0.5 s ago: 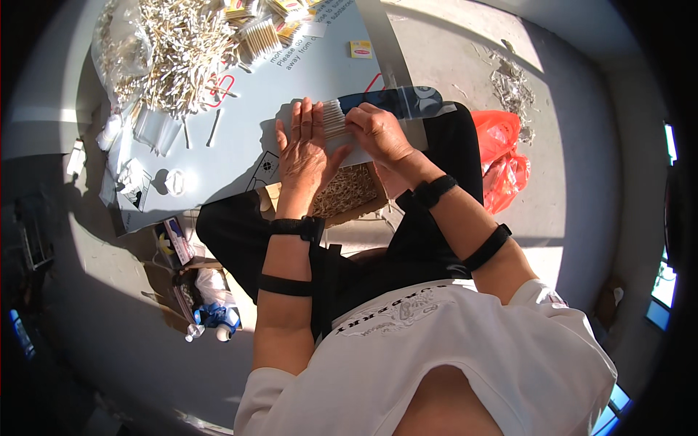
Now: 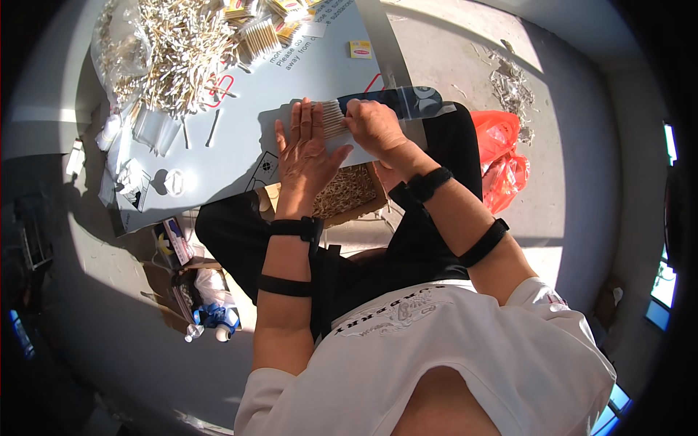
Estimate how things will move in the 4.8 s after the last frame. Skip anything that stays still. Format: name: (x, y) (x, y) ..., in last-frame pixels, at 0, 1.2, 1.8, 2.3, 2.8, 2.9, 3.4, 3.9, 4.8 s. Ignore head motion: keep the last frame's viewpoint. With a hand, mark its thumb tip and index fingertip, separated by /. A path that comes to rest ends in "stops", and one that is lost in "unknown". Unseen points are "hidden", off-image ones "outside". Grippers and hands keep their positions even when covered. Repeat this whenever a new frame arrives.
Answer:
single cotton swab: hidden hidden hidden hidden hidden hidden (330, 104) (320, 98) (310, 84)
right hand: (343, 121)/(352, 117) (351, 132)/(350, 124) (348, 131)/(343, 117) (349, 132)/(342, 117) (350, 131)/(341, 113) (350, 131)/(341, 112) (343, 115)/(339, 102) (329, 97)/(331, 93) (352, 135)/(351, 132)

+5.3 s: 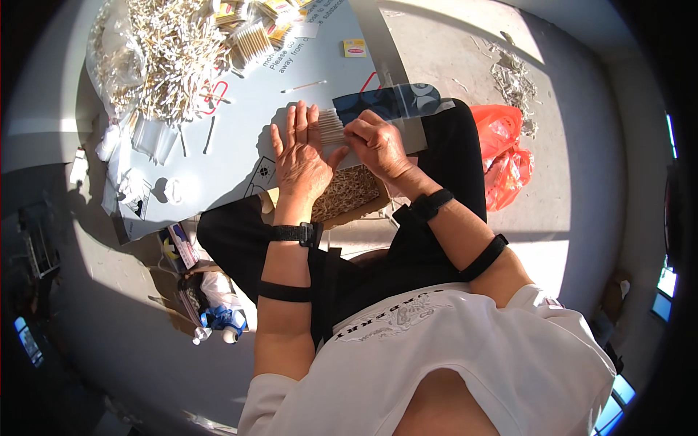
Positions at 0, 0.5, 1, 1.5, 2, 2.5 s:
right hand: (348, 138)/(348, 131) (349, 138)/(346, 128) (349, 138)/(343, 124) (350, 137)/(342, 121) (343, 140)/(337, 113) (346, 132)/(344, 118)

